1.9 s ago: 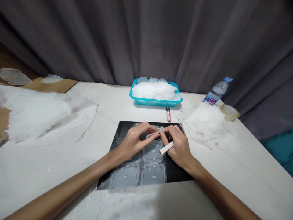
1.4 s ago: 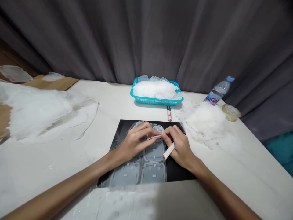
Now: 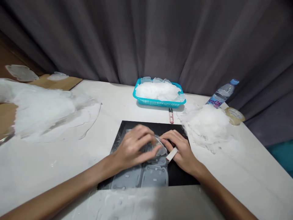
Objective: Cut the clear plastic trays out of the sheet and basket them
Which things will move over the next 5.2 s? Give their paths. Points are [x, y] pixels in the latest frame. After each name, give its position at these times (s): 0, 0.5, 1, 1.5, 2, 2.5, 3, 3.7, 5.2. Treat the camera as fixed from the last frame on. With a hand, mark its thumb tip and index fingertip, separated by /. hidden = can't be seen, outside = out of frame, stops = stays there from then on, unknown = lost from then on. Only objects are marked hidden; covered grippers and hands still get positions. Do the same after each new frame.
white craft knife: [172, 154] [170, 154] [167, 158] [171, 151] [172, 147] [173, 144] [161, 154] [175, 149] [170, 150]
clear plastic tray: [158, 144] [161, 140] [160, 141] [161, 138] [161, 137] [162, 141] [161, 143] [165, 143] [162, 147]
left hand: [158, 145]/[156, 143] [159, 135]/[156, 138] [160, 132]/[155, 138] [157, 125]/[155, 133] [157, 130]/[155, 137] [159, 134]/[158, 139] [160, 140]/[154, 144] [154, 139]/[151, 133] [159, 144]/[157, 145]
right hand: [164, 140]/[160, 143] [161, 142]/[168, 138] [162, 142]/[164, 149] [166, 138]/[169, 143] [164, 137]/[165, 133] [159, 140]/[162, 140] [161, 143]/[161, 146] [168, 137]/[168, 138] [162, 142]/[159, 143]

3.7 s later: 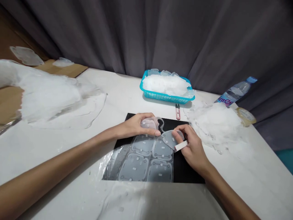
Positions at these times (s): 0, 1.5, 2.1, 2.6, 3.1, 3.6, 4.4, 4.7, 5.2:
white craft knife: [181, 145] [177, 146] [209, 150] [198, 148] [200, 150] [203, 155] [194, 163] [195, 165] [203, 164]
clear plastic tray: [171, 139] [169, 143] [190, 144] [178, 144] [172, 139] [169, 142] [169, 138] [169, 139] [163, 141]
left hand: [161, 134]/[157, 128] [166, 140]/[163, 140] [162, 136]/[160, 135] [178, 143]/[172, 142] [170, 138]/[168, 140] [176, 139]/[174, 140] [173, 139]/[176, 139] [171, 139]/[176, 138] [169, 147]/[170, 146]
right hand: [175, 133]/[175, 134] [168, 137]/[165, 138] [187, 137]/[185, 135] [180, 135]/[179, 135] [181, 137]/[181, 137] [180, 137]/[180, 137] [180, 140]/[178, 139] [179, 143]/[179, 140] [179, 145]/[174, 146]

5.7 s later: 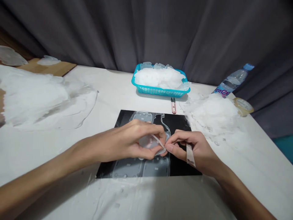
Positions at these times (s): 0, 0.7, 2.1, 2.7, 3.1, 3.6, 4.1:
white craft knife: [190, 154] [182, 158] [196, 157] [197, 157] [182, 149] [167, 142] [155, 136]
clear plastic sheet of moulded trays: [145, 160] [145, 160] [145, 160] [145, 160] [145, 160] [145, 160] [135, 158]
clear plastic tray: [153, 143] [153, 147] [155, 140] [155, 138] [199, 109] hidden hidden
left hand: [157, 150]/[162, 152] [155, 154]/[161, 156] [163, 144]/[160, 142] [166, 143]/[164, 138] [150, 129]/[152, 114] [139, 141]/[144, 116] [135, 146]/[140, 117]
right hand: [166, 148]/[165, 153] [166, 154]/[164, 158] [170, 145]/[171, 145] [171, 143]/[172, 142] [213, 106]/[214, 110] [237, 102]/[224, 105] [143, 135]/[141, 135]

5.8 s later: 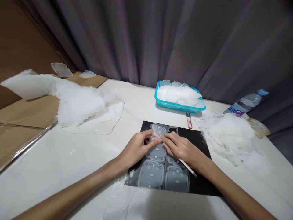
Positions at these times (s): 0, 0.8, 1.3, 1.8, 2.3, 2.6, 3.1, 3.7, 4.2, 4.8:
white craft knife: [184, 164] [198, 132] [187, 141] [187, 146] stops
clear plastic sheet of moulded trays: [165, 163] [166, 155] [166, 154] [166, 154] [166, 154] [166, 154] [166, 155] [166, 157] [169, 154] [168, 155]
clear plastic tray: [158, 131] [160, 135] [151, 130] [150, 130] [152, 135] [153, 136] [154, 139] [154, 141] [152, 148] [154, 145]
left hand: [161, 139]/[155, 145] [165, 141]/[163, 126] [162, 132]/[159, 133] [160, 129]/[156, 129] [161, 130]/[150, 133] [163, 137]/[153, 134] [165, 145]/[158, 138] [164, 147]/[157, 141] [161, 158]/[159, 149] [163, 154]/[160, 143]
right hand: [165, 147]/[157, 140] [175, 133]/[168, 133] [180, 130]/[173, 132] [162, 138]/[160, 137] [161, 140]/[164, 142] [163, 140]/[166, 141] [165, 144]/[166, 145] [166, 146]/[169, 147] [175, 127]/[177, 130] [166, 141]/[165, 144]

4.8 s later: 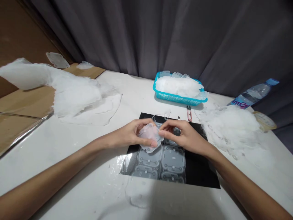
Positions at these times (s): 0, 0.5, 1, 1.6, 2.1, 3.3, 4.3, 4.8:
white craft knife: [182, 137] [182, 137] [182, 137] [182, 137] [182, 137] [182, 137] [188, 130] [195, 144]
clear plastic sheet of moulded trays: [163, 147] [163, 147] [163, 147] [163, 147] [163, 147] [162, 144] [162, 141] [162, 140]
clear plastic tray: [151, 137] [155, 128] [156, 131] [154, 133] [154, 130] [193, 92] hidden hidden
left hand: [157, 145]/[155, 134] [156, 132]/[153, 127] [157, 135]/[154, 131] [156, 135]/[153, 135] [156, 129]/[156, 128] [160, 160]/[165, 131] [166, 145]/[164, 133] [167, 157]/[174, 147]
right hand: [160, 132]/[160, 136] [163, 136]/[168, 137] [172, 119]/[167, 129] [163, 130]/[162, 128] [163, 130]/[160, 126] [200, 88]/[199, 93] [182, 131]/[177, 119] [193, 152]/[182, 130]

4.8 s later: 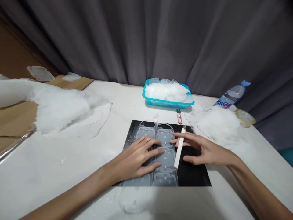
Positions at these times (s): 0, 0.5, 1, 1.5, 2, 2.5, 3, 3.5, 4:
white craft knife: [179, 149] [190, 134] [190, 145] [190, 154] [194, 158] [189, 166] [202, 125] [203, 136] [185, 153]
clear plastic tray: [165, 137] [165, 137] [165, 137] [165, 137] [165, 137] [165, 137] [172, 121] [157, 139] [152, 138]
left hand: [159, 164]/[166, 152] [158, 164]/[165, 153] [159, 163]/[166, 151] [159, 163]/[166, 151] [158, 164]/[165, 152] [158, 164]/[166, 152] [156, 163]/[164, 152] [160, 142]/[159, 140] [157, 139]/[154, 139]
right hand: [183, 156]/[171, 136] [184, 133]/[173, 141] [176, 146]/[170, 147] [174, 152]/[169, 152] [177, 154]/[169, 153] [171, 153]/[163, 146] [182, 117]/[178, 119] [175, 134]/[166, 127] [167, 141]/[164, 141]

